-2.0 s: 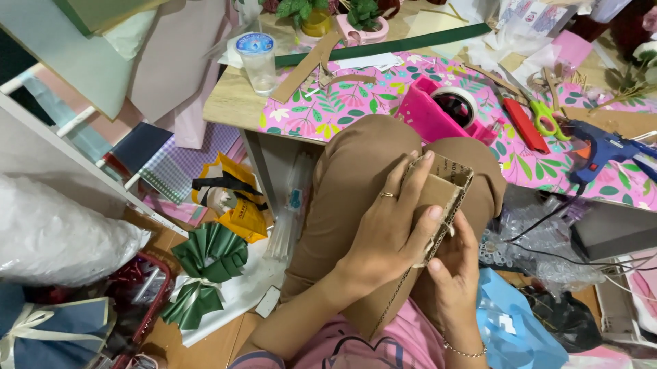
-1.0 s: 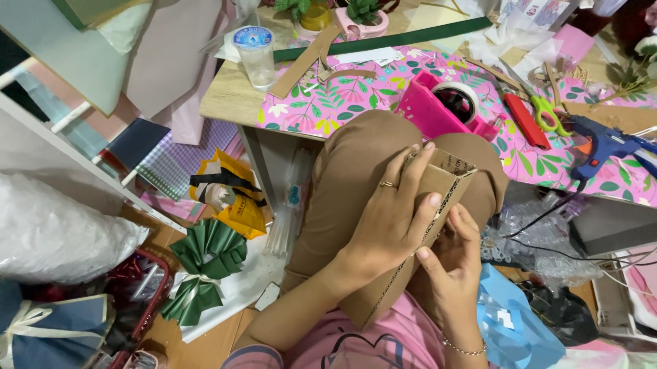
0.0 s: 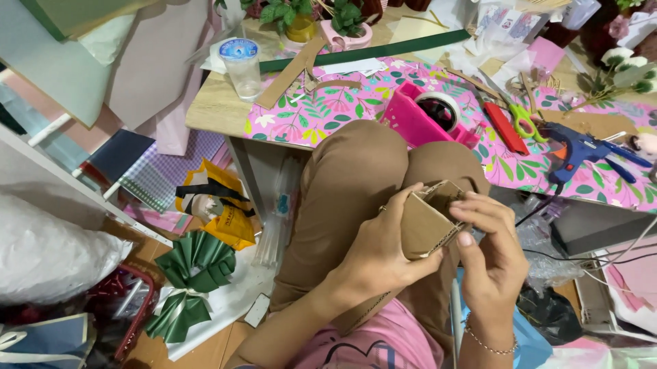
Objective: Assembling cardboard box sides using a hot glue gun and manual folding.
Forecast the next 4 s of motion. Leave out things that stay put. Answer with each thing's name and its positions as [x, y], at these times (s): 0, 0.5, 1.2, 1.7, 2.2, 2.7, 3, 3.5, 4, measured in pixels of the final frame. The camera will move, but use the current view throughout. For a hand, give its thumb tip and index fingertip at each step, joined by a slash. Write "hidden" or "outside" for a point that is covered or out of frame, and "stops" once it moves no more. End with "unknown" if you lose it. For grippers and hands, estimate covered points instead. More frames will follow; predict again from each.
left hand: [436, 256]/[415, 185] [436, 260]/[415, 186] [436, 266]/[405, 187] [412, 274]/[400, 231] [409, 273]/[401, 230] [409, 273]/[401, 229] [408, 272]/[401, 229] [413, 276]/[402, 231] [416, 281]/[408, 237]
right hand: [459, 236]/[455, 214] [454, 238]/[449, 220] [455, 236]/[452, 229] [457, 235]/[455, 227] [456, 236]/[454, 227] [456, 234]/[456, 226] [457, 235]/[455, 226] [468, 240]/[462, 221] [506, 218]/[469, 206]

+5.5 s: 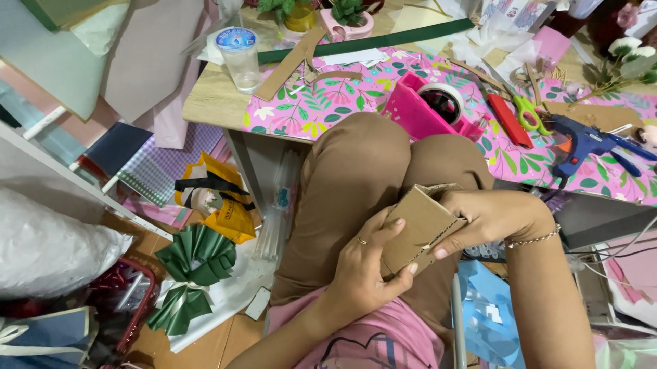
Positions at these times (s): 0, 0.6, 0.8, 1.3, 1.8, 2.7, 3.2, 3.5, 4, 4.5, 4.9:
brown cardboard box: [416, 234] [413, 233] [413, 234] [420, 239] [422, 239] [419, 239] [414, 238] [411, 236] [405, 234] [400, 236] [387, 241]
left hand: [412, 267]/[398, 222] [409, 264]/[396, 220] [407, 264]/[396, 220] [408, 268]/[398, 223] [406, 269]/[394, 222] [405, 274]/[395, 225] [403, 271]/[392, 222] [403, 269]/[392, 220] [403, 267]/[390, 218] [392, 272]/[382, 219] [352, 148]/[360, 121]
right hand: [441, 259]/[453, 249] [438, 253]/[416, 230] [439, 251]/[412, 222] [506, 205]/[495, 194] [562, 231]/[558, 217] [567, 229]/[572, 210] [554, 173]/[588, 157] [558, 165]/[585, 155] [566, 159]/[585, 157] [562, 163]/[583, 158] [506, 129]/[504, 114]

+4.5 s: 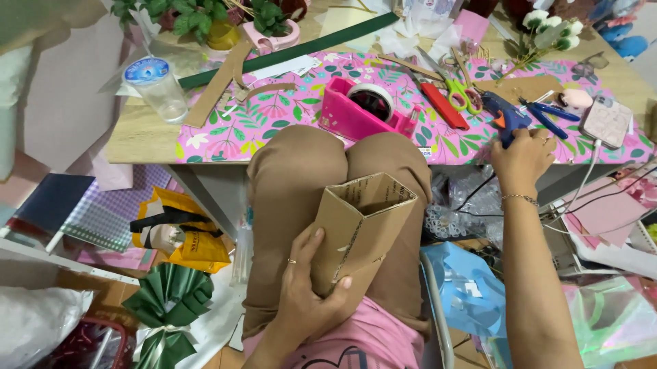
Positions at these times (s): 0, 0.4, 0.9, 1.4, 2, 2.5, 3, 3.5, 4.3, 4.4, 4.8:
brown cardboard box: [353, 242] [341, 250] stops
pink tape dispenser: [365, 111] [365, 111] [352, 107] [341, 102] [352, 98] [345, 105] [346, 103] [350, 92] [345, 92] [343, 92] [338, 90]
strip of clear tape: hidden hidden hidden hidden [387, 69] [464, 109] [447, 126] [462, 170] [454, 181] stops
left hand: [344, 282]/[323, 233] [274, 171]/[279, 142] [319, 99]/[328, 86] [321, 98]/[320, 82] [323, 96]/[314, 67] [319, 91]/[309, 80] [376, 72]/[385, 69] [388, 111]/[403, 103] [394, 112]/[395, 118] [394, 110]/[395, 117] [397, 106]/[396, 110]
right hand: [496, 140]/[514, 133] [434, 119]/[431, 105] [392, 132]/[396, 102] [367, 100]/[365, 91] [417, 81]/[415, 61] [560, 125]/[569, 114] [519, 184]/[520, 172] [515, 221]/[515, 204] [503, 228]/[501, 216] stops

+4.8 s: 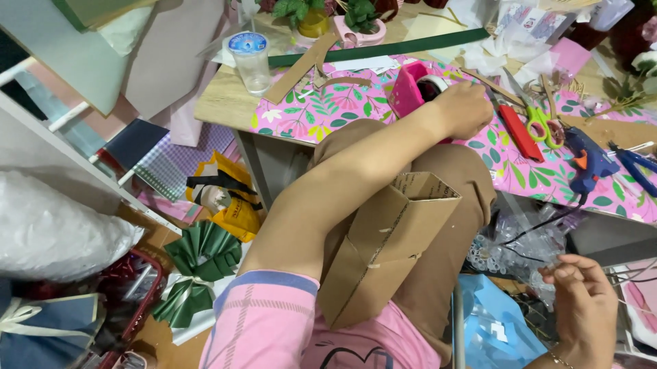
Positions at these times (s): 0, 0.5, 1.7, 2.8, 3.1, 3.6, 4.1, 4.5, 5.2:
brown cardboard box: [384, 250] [384, 250] [384, 250] [384, 250] [388, 253] [404, 262] [404, 264] [403, 263] [421, 249]
pink tape dispenser: [417, 92] [405, 98] [407, 95] [400, 112] stops
strip of clear tape: [515, 210] [515, 211] [514, 216] [446, 243] [468, 246] [495, 263] [499, 266] stops
left hand: [476, 121]/[474, 124] [475, 120]/[473, 123] [471, 126]/[468, 131] [338, 200]/[326, 200] [363, 201]/[357, 203] [395, 207]/[393, 208] [401, 213]/[399, 212] [403, 233]/[412, 204] [450, 290]/[392, 198]
right hand: [565, 274]/[567, 257] [557, 273]/[560, 256] [560, 276]/[562, 260] [564, 303]/[572, 280] [595, 307]/[595, 282] [578, 303]/[585, 286] [579, 307]/[586, 294] stops

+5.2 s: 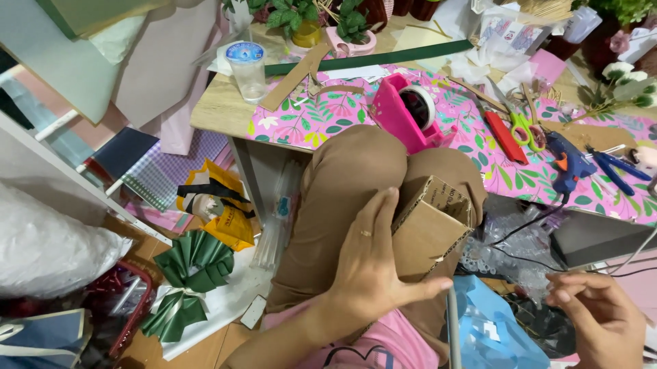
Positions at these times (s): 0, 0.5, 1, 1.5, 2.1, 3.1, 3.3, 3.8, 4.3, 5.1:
brown cardboard box: [416, 246] [405, 241] [409, 249] [410, 257] [411, 266] [445, 282] [442, 272] [404, 198] [431, 194] [295, 136]
strip of clear tape: [493, 258] [486, 255] [498, 258] [505, 259] [494, 238] hidden hidden hidden hidden hidden
left hand: [447, 279]/[391, 194] [414, 255]/[388, 199] [409, 255]/[399, 195] [400, 242]/[402, 189] [394, 251]/[407, 201] [434, 282]/[452, 216] [435, 278]/[442, 205] [351, 174]/[359, 151] [366, 188]/[358, 166] [283, 226]/[247, 115]
right hand: [563, 297]/[568, 283] [549, 289]/[560, 271] [550, 288]/[565, 268] [535, 273]/[552, 255] [489, 244]/[502, 221] [511, 224]/[506, 212] [564, 246]/[540, 233] [555, 283]/[523, 264] [477, 298]/[549, 234] [421, 282]/[413, 248]

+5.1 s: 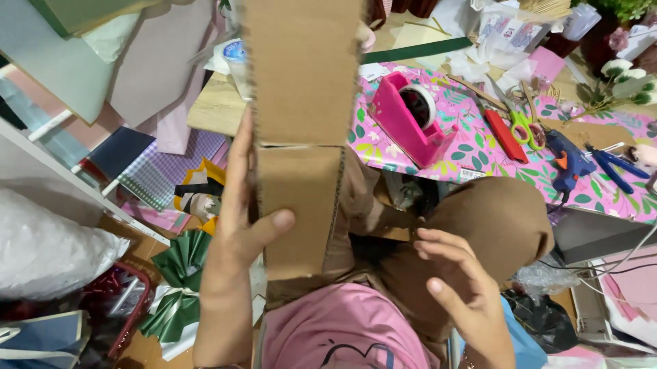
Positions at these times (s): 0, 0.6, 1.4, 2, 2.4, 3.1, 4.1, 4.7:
brown cardboard box: [302, 133] [389, 133] [386, 126] [393, 131] [379, 124] [384, 140] stops
blue hot glue gun: [571, 160] [571, 160] [571, 160] [576, 153] [578, 158] [580, 149] stops
pink tape dispenser: [410, 117] [410, 117] [410, 117] [410, 117] [410, 117] [438, 148] [451, 77] [451, 77]
left hand: [293, 225]/[257, 112] [394, 200]/[373, 134] [392, 182]/[359, 125] [399, 180]/[365, 129] [392, 176]/[367, 126] [398, 186]/[388, 144] stops
right hand: [429, 283]/[421, 249] [543, 239]/[551, 228] [576, 205]/[585, 197] [592, 204]/[592, 194] [585, 193]/[592, 178] [450, 117]/[453, 125] [453, 155]/[452, 161] [435, 167]/[435, 174]

